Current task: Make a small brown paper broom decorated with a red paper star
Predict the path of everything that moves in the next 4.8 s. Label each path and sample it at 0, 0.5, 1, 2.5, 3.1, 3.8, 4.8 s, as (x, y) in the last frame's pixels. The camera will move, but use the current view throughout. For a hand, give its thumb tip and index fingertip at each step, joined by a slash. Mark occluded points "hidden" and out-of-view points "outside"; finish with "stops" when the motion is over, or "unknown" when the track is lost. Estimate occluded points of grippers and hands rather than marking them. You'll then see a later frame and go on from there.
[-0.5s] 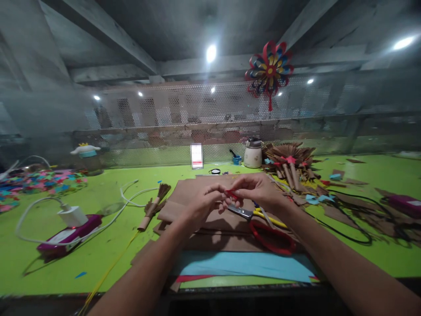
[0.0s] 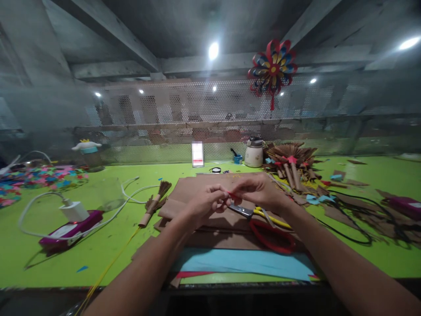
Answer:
red paper star: (230, 195) (227, 194) (230, 191) (225, 179) (217, 179) (214, 175) (201, 165)
red and yellow handled scissors: (261, 224) (261, 224) (261, 224) (261, 224) (261, 224) (266, 232) (222, 214)
left hand: (230, 195)/(228, 198) (233, 190)/(228, 199) (231, 191)/(228, 200) (226, 186)/(223, 192) (218, 184)/(215, 189) (216, 183)/(214, 187) (204, 173)/(202, 178)
right hand: (234, 196)/(230, 196) (235, 196)/(230, 194) (233, 191)/(234, 195) (278, 177)/(280, 182) (270, 188)/(270, 190) (284, 241)/(263, 218) (214, 210)/(213, 205)

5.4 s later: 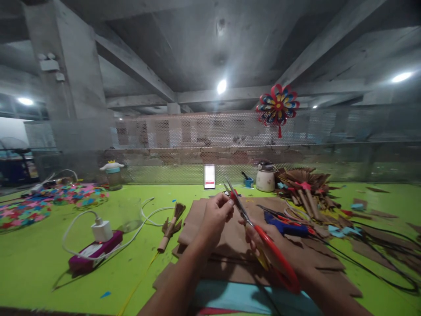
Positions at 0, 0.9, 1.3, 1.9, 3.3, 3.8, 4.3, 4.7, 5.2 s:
red paper star: (232, 195) (235, 195) (236, 196) (232, 194) (245, 206) (244, 206) (247, 207) (249, 209) (250, 215)
red and yellow handled scissors: (260, 236) (262, 237) (264, 238) (259, 235) (267, 257) stops
left hand: (236, 202)/(231, 207) (234, 204)/(232, 208) (233, 206)/(230, 209) (234, 201)/(234, 205) (252, 211)/(250, 217) (244, 207)/(245, 210) (248, 209)/(248, 212) (251, 210)/(250, 215) (254, 213)/(251, 222)
right hand: (246, 227)/(238, 227) (249, 227)/(249, 241) (251, 229)/(253, 246) (249, 227)/(252, 231) (246, 208)/(245, 212) (249, 212)/(247, 207) (250, 214)/(246, 213) (250, 215)/(251, 219) (248, 220)/(256, 225)

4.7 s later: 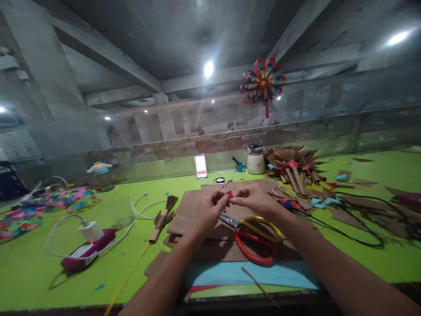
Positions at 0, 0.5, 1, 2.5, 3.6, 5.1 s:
red paper star: (230, 195) (232, 201) (231, 202) (236, 214) (237, 205) (230, 203)
small brown paper broom: (162, 220) (162, 220) (162, 220) (162, 220) hidden (216, 178)
left hand: (231, 196)/(231, 201) (234, 199)/(233, 208) (231, 203)/(231, 202) (231, 216)/(234, 218) unknown
right hand: (230, 201)/(233, 204) (230, 206)/(239, 209) (232, 198)/(236, 205) (239, 212)/(237, 211) (235, 201)/(239, 206) (230, 194)/(231, 199)

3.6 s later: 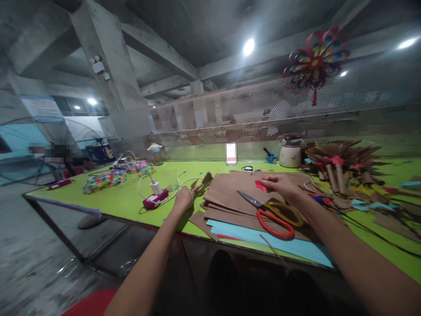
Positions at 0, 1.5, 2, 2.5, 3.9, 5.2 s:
red paper star: (261, 185) (254, 181) (248, 175) (247, 178) (252, 182) (253, 183)
blue hot glue gun: (318, 199) (318, 199) (318, 199) hidden (281, 174) (282, 175)
right hand: (260, 181)/(262, 186) (255, 174)/(256, 179) (291, 178)/(294, 181) unknown

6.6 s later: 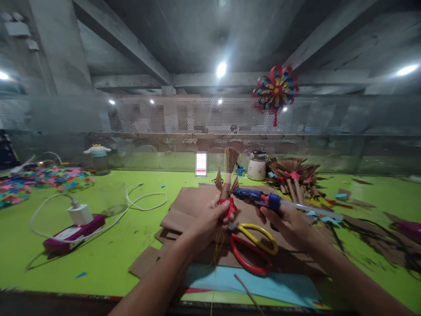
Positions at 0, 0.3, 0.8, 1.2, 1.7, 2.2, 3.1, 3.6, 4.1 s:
red paper star: (229, 207) (228, 207) (223, 205) (222, 200) (225, 204) (227, 203) (227, 196) stops
small brown paper broom: (227, 183) (226, 183) (219, 183) (216, 181) (222, 182) (217, 185) hidden hidden (232, 188)
blue hot glue gun: (262, 200) (261, 202) (264, 198) (270, 207) (284, 211) stops
left hand: (231, 202)/(230, 205) (231, 201)/(229, 204) (226, 198)/(223, 202) (225, 196)/(222, 198) (226, 197)/(229, 204) (218, 195)/(221, 204) unknown
right hand: (262, 210)/(266, 223) (262, 213)/(265, 224) (264, 209)/(259, 201) (277, 207)/(268, 201) (229, 201)/(229, 205) (233, 203)/(235, 208) (233, 195)/(234, 203) (233, 196)/(234, 205) (233, 197)/(235, 207)

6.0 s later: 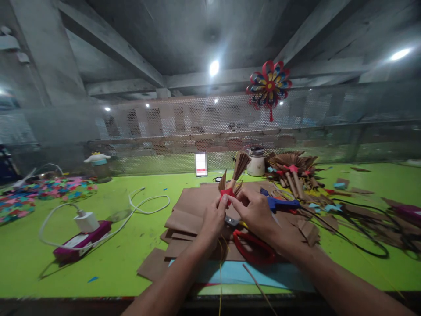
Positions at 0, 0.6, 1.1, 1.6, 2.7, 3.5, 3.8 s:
red paper star: (227, 194) (230, 192) (221, 185) (219, 185) (220, 189) (225, 192) (225, 192)
small brown paper broom: (231, 186) (232, 182) (220, 179) (219, 177) (218, 180) (223, 184) (222, 184)
blue hot glue gun: (278, 204) (278, 204) (278, 204) (272, 205) (242, 199) (247, 201) (245, 201)
left hand: (227, 196)/(229, 206) (228, 198)/(230, 209) (220, 193)/(226, 196) (223, 191)/(223, 197) (227, 196)/(223, 202) (232, 202)/(229, 206) (231, 200)/(228, 205)
right hand: (232, 198)/(240, 206) (230, 198)/(240, 208) (268, 180)/(267, 186) (277, 202)/(272, 200) (262, 198)/(258, 207) (254, 208)/(257, 214) (254, 207)/(259, 214)

